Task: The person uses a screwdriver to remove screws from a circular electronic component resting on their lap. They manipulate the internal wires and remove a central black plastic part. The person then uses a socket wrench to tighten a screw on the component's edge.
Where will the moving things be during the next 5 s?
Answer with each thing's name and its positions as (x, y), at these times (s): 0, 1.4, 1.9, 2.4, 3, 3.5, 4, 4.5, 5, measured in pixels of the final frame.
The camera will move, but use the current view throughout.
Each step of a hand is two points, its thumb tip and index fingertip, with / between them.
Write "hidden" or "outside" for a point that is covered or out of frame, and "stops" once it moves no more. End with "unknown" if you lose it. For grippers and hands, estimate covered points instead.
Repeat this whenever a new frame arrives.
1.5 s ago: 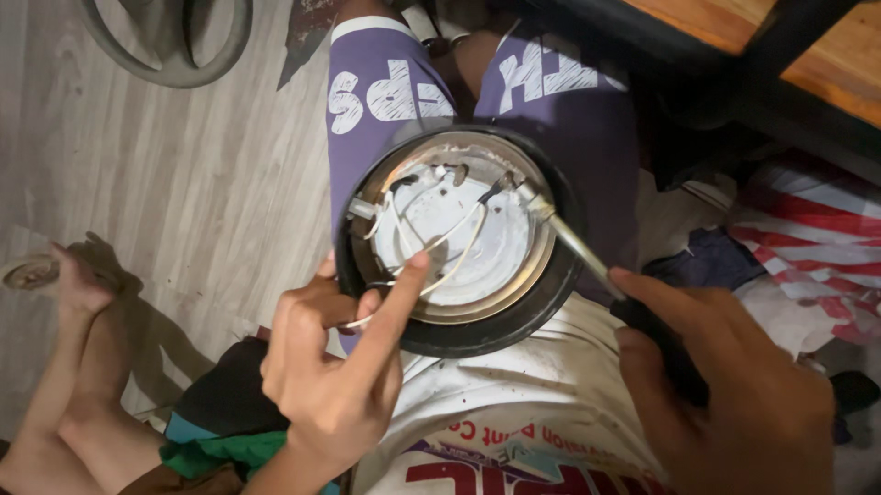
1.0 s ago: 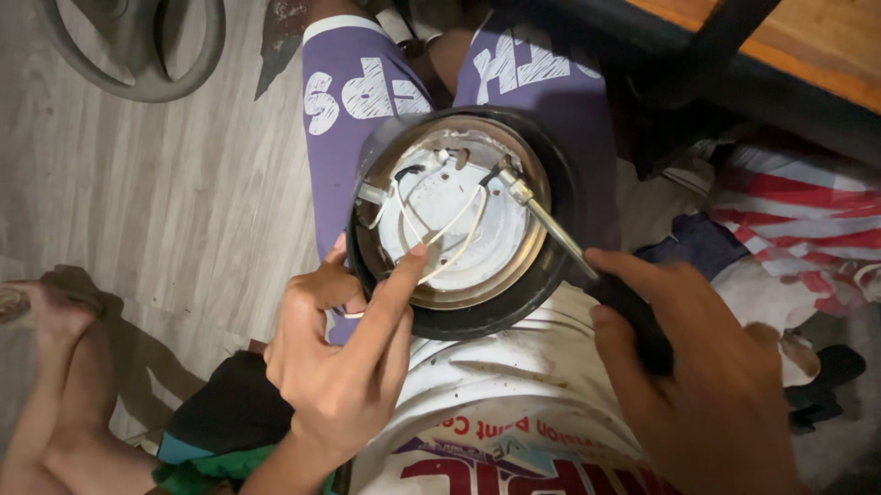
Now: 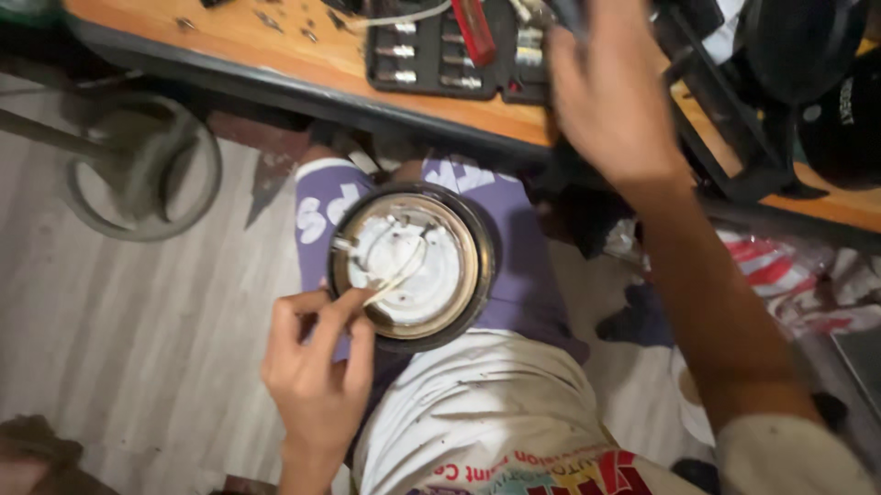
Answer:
round black kettle body with metal heating plate: (412, 265) (404, 264) (405, 270) (422, 279) (422, 295) (416, 298) (418, 298) (421, 309) (419, 307)
silver metal socket wrench with bit: hidden hidden hidden (547, 268) (510, 289) (503, 291) (501, 289) (501, 294) (499, 278)
white wires with black connectors: (392, 279) (369, 284) (359, 298) (378, 348) (374, 352) (373, 335) (375, 331) (378, 352) (375, 356)
left hand: (358, 316)/(358, 289) (346, 307)/(341, 291) (353, 313)/(333, 315) (365, 326)/(345, 341) (358, 337)/(334, 355) (349, 341)/(323, 347) (351, 344)/(322, 331) (349, 365)/(355, 342) (350, 366)/(359, 342)
right hand: (568, 43)/outside (569, 39)/(582, 40) (595, 36)/(599, 41) (591, 292)/(581, 261) (542, 314)/(539, 286) (538, 323)/(528, 286) (534, 316)/(530, 287) (528, 320)/(529, 292) (531, 288)/(534, 281)

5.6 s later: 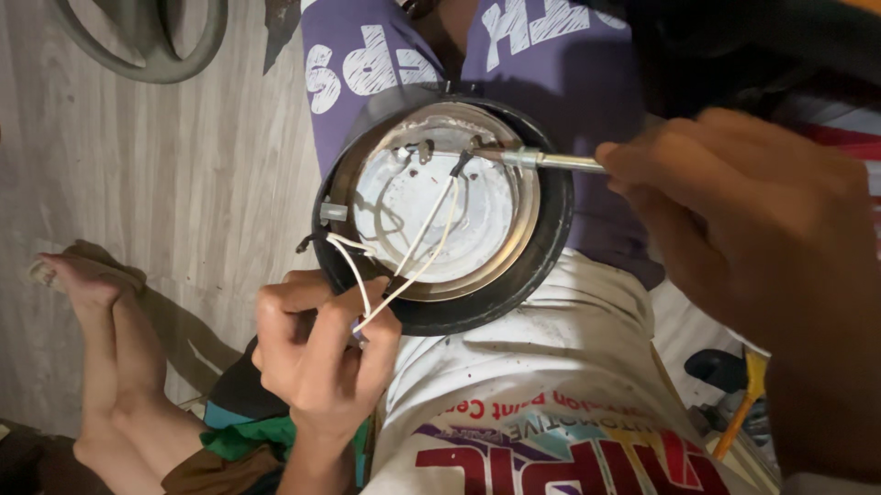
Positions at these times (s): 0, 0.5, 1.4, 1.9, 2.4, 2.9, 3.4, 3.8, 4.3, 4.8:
round black kettle body with metal heating plate: (443, 210) (444, 205) (447, 188) (434, 190) (403, 221) (416, 200) (444, 235) (419, 250) stops
silver metal socket wrench with bit: (557, 161) (551, 139) outside outside (522, 31) outside outside outside (436, 19) (432, 23)
white wires with black connectors: (390, 292) (392, 287) (379, 278) (348, 275) (300, 327) (398, 219) (428, 228) (416, 223) (415, 223) (413, 230)
left hand: (364, 297)/(371, 274) (372, 296)/(377, 271) (364, 291)/(352, 279) (302, 296)/(308, 291) (306, 372)/(275, 392) (403, 253)/(379, 230) (416, 264)/(392, 252) (420, 236)/(397, 231) (423, 238)/(400, 234) (419, 247)/(391, 248)
right hand: (618, 182)/(630, 170) (607, 147)/(631, 148) (583, 49)/(551, 85) (562, 61)/(536, 90) (523, 95)/(506, 112) (557, 60)/(531, 79) outside/(519, 29) (489, 32)/(476, 83) (476, 34)/(464, 97) (469, 31)/(461, 102)

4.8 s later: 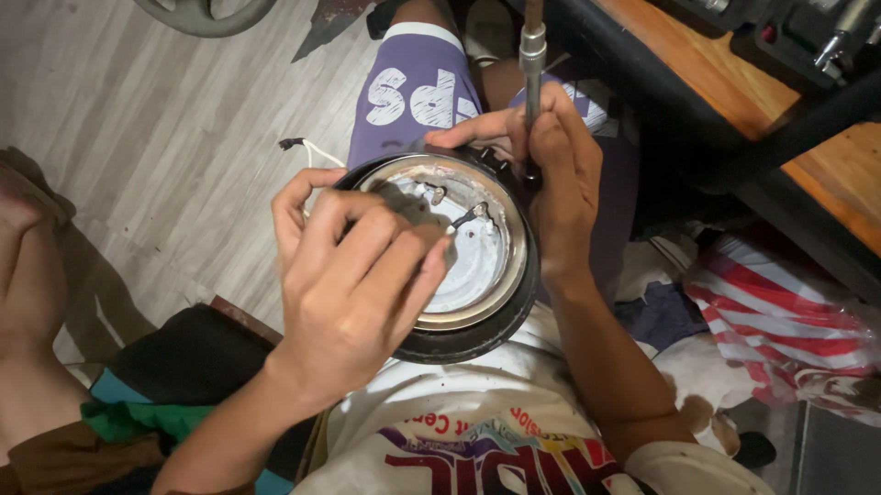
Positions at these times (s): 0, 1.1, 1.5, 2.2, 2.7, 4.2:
round black kettle body with metal heating plate: (440, 253) (452, 258) (452, 253) (372, 132) (331, 120) (341, 220)
silver metal socket wrench with bit: (533, 85) (548, 79) (554, 77) hidden hidden hidden
white wires with black connectors: (452, 228) (460, 234) (461, 229) (346, 83) (259, 72) (299, 180)
left hand: (446, 246)/(426, 235) (455, 250)/(436, 240) (454, 242)/(437, 229) (307, 78)/(294, 84) (210, 82)/(214, 71) (305, 199)/(276, 190)
right hand: (558, 103)/(523, 150) (571, 105)/(530, 147) (574, 100)/(538, 140) (460, 2)/outside outside (356, 17)/(337, 54)

